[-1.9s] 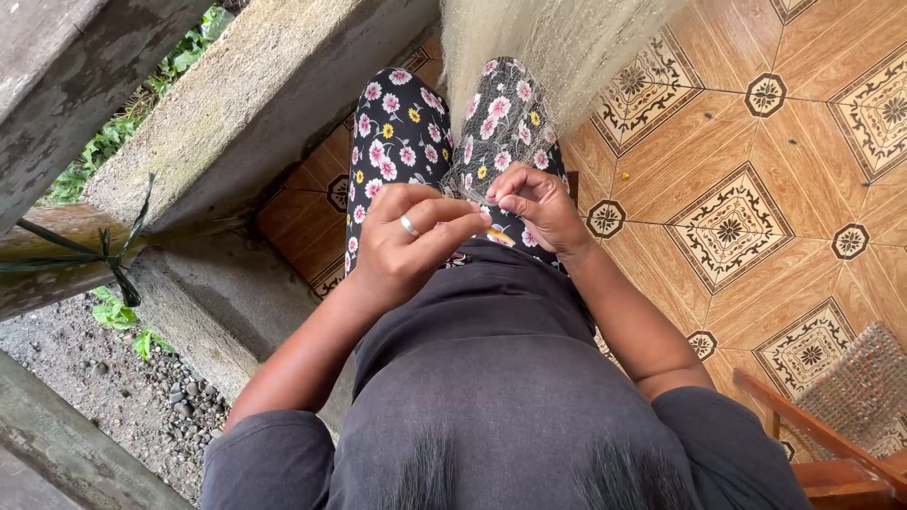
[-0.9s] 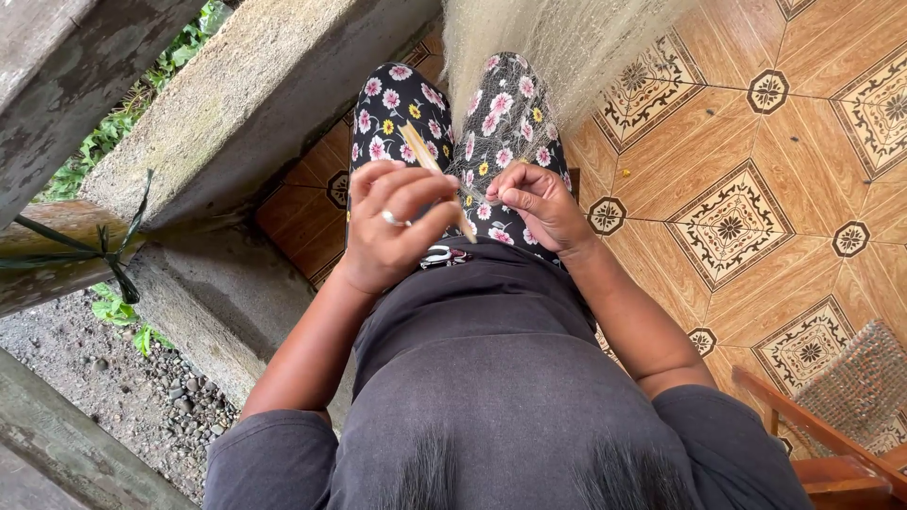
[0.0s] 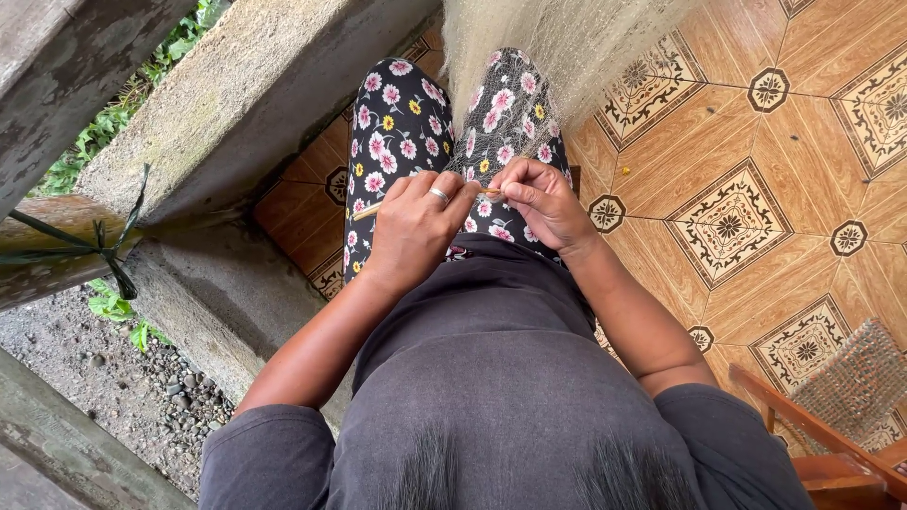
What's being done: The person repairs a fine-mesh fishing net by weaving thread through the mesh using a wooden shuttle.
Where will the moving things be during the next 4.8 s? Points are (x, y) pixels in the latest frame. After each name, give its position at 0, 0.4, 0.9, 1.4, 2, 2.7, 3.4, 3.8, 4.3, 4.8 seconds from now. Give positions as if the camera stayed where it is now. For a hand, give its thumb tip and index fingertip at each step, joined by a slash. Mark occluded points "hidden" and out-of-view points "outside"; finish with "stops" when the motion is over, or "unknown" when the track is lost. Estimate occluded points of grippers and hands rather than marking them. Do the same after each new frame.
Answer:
wooden netting shuttle: (424, 200) (426, 201) (427, 199) (433, 196) (436, 203) (468, 234) (446, 275) (433, 205) (453, 282) (440, 249)
left hand: (469, 188)/(469, 192) (464, 191)/(470, 193) (466, 191)/(474, 191) (474, 191)/(478, 197) (484, 211)/(502, 212) (493, 236)/(489, 236) (456, 288)/(454, 277) (451, 221)/(449, 202) (477, 272)/(462, 273) (455, 243)/(464, 234)
right hand: (506, 189)/(507, 192) (509, 188)/(510, 191) (507, 190)/(509, 193) (501, 193)/(503, 195) (497, 198)/(501, 197) (482, 216)/(489, 211) (483, 215)/(488, 207) stops

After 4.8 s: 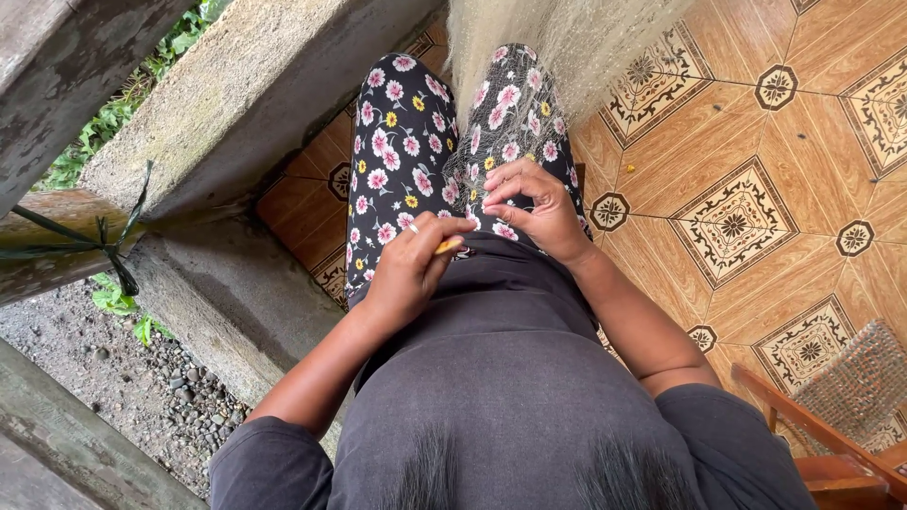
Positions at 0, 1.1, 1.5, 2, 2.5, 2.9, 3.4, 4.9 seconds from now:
wooden netting shuttle: (444, 248) (445, 234) (446, 230) (452, 238) (452, 237) (465, 241) (478, 248) (461, 229)
left hand: (458, 242)/(468, 233) (459, 238)/(449, 246) (458, 234)/(443, 247) (461, 247)/(447, 257) (455, 245)/(437, 255) (472, 248)/(455, 257) (480, 256)/(469, 255) (495, 225)/(476, 222)
right hand: (484, 212)/(489, 204) (486, 211)/(489, 203) (483, 216)/(487, 207) (486, 217)/(488, 207) (490, 220)/(492, 212) (483, 226)/(490, 214) (487, 220)/(493, 211) (491, 245)/(498, 233)

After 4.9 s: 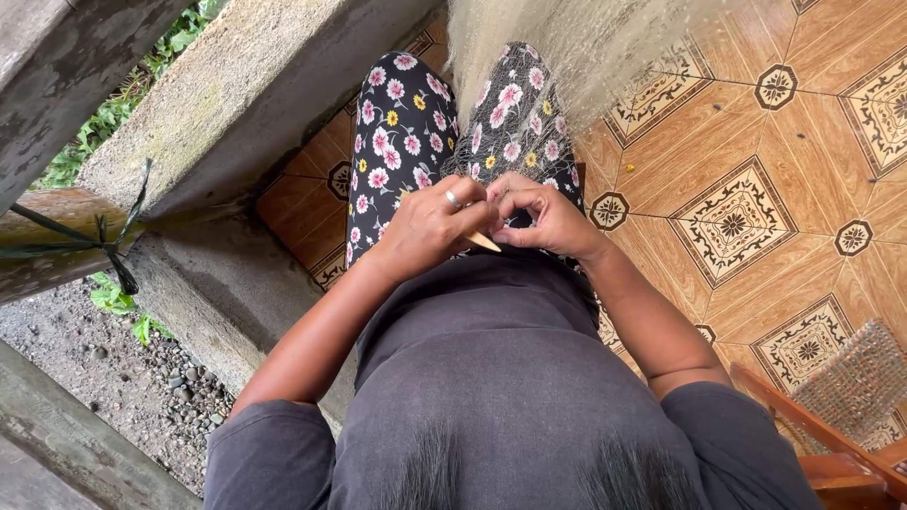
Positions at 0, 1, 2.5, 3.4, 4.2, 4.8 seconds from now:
wooden netting shuttle: (462, 228) (453, 219) (450, 228) (440, 221) (461, 230) (440, 215)
left hand: (496, 224)/(477, 221) (498, 220)/(494, 213) (497, 237)/(491, 225) (483, 217)/(480, 213) (486, 209)/(486, 203) (478, 195)/(476, 200)
right hand: (491, 244)/(499, 232) (490, 243)/(496, 234) (490, 253)/(491, 243) (486, 229)/(486, 218) (487, 220)/(486, 213) (486, 227)/(483, 208)

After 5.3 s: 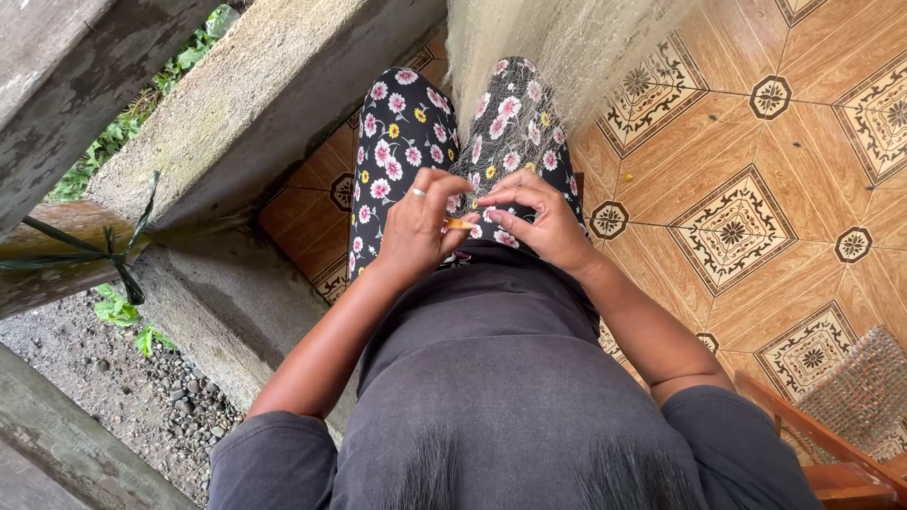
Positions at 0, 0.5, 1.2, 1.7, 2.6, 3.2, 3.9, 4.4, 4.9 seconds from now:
wooden netting shuttle: (453, 224) (453, 222) (439, 214) (439, 220) (442, 221) (443, 218) (443, 214) stops
left hand: (474, 212)/(465, 188) (466, 207)/(472, 205) (483, 202)/(470, 215) (485, 218)/(482, 208) (485, 206)/(474, 215) (479, 212)/(475, 209) (477, 208)/(475, 203) (481, 208)/(478, 205) (464, 187)/(468, 173)
right hand: (487, 218)/(482, 204) (492, 212)/(486, 203) (489, 224)/(488, 216) (492, 219)/(485, 211) (485, 231)/(483, 220) (489, 222)/(481, 211) (488, 217)/(483, 207) (491, 212)/(488, 203) (502, 199)/(498, 195)

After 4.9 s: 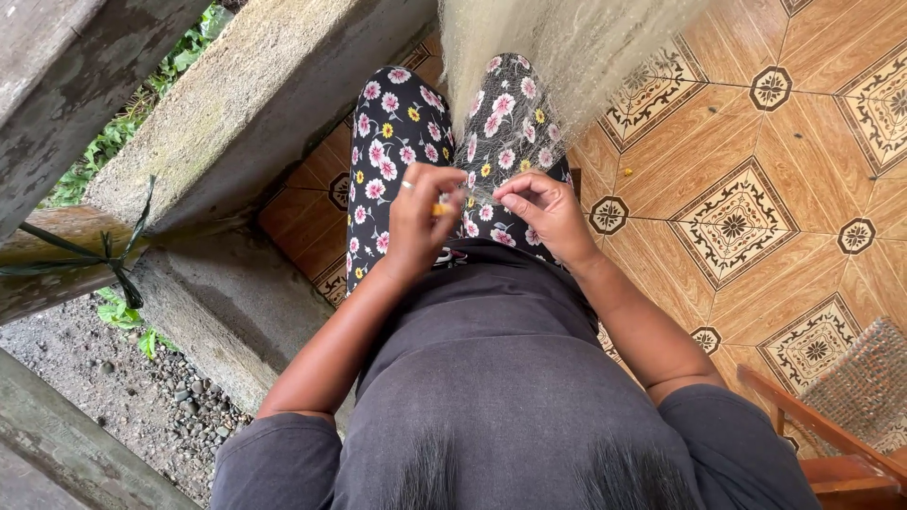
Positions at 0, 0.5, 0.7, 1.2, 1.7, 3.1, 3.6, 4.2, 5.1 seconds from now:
wooden netting shuttle: (439, 210) (445, 189) (431, 199) (441, 195) (431, 178) (441, 183) (438, 185) (448, 193) (453, 194)
left hand: (461, 188)/(465, 174) (481, 189)/(478, 183) (454, 165)/(450, 176) (487, 186)/(480, 184) (477, 192)/(475, 171) (476, 187)/(487, 183) (486, 196)/(485, 184) (485, 203)/(480, 192) (486, 204)/(473, 197)
right hand: (499, 199)/(495, 196) (499, 205)/(495, 199) (506, 194)/(501, 189) (498, 195)/(494, 190) (501, 193)/(496, 187) (491, 186)/(494, 188) (486, 196)/(487, 190) (495, 193)/(490, 188) (476, 205)/(481, 187)

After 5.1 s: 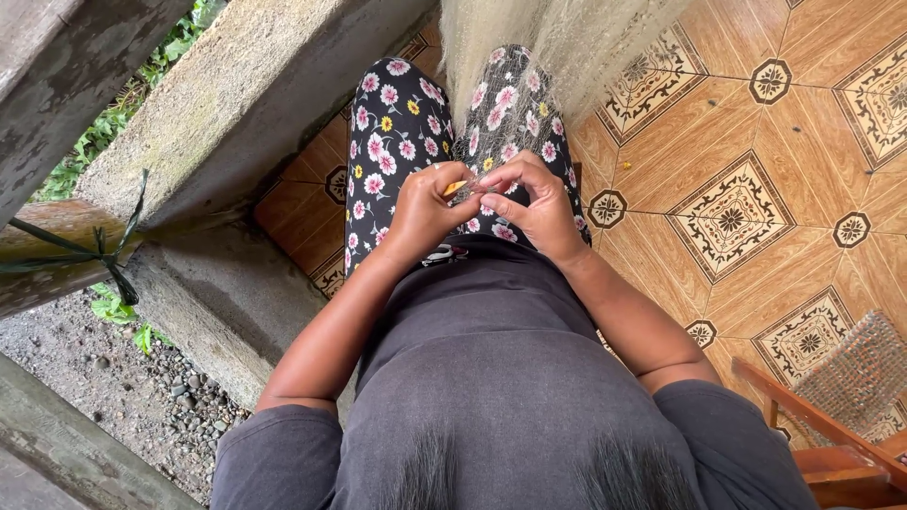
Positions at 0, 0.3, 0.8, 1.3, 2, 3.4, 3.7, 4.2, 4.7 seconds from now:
wooden netting shuttle: (451, 190) (445, 186) (441, 186) (457, 193) (448, 190) (427, 185) (418, 183) (379, 199) hidden
left hand: (485, 200)/(471, 193) (485, 197)/(480, 191) (490, 196)/(488, 188) (489, 199)/(486, 195) (480, 202)/(473, 193) (470, 199)/(470, 189) (458, 193)/(460, 181) (381, 152)/(378, 121) (410, 180)/(426, 176)
right hand: (475, 200)/(480, 182) (489, 189)/(492, 185) (491, 187)/(492, 187) (494, 186)/(492, 187) (492, 194)/(489, 191) (505, 181)/(487, 195) (478, 204)/(483, 195) (480, 205)/(485, 197) (486, 199)/(491, 192)

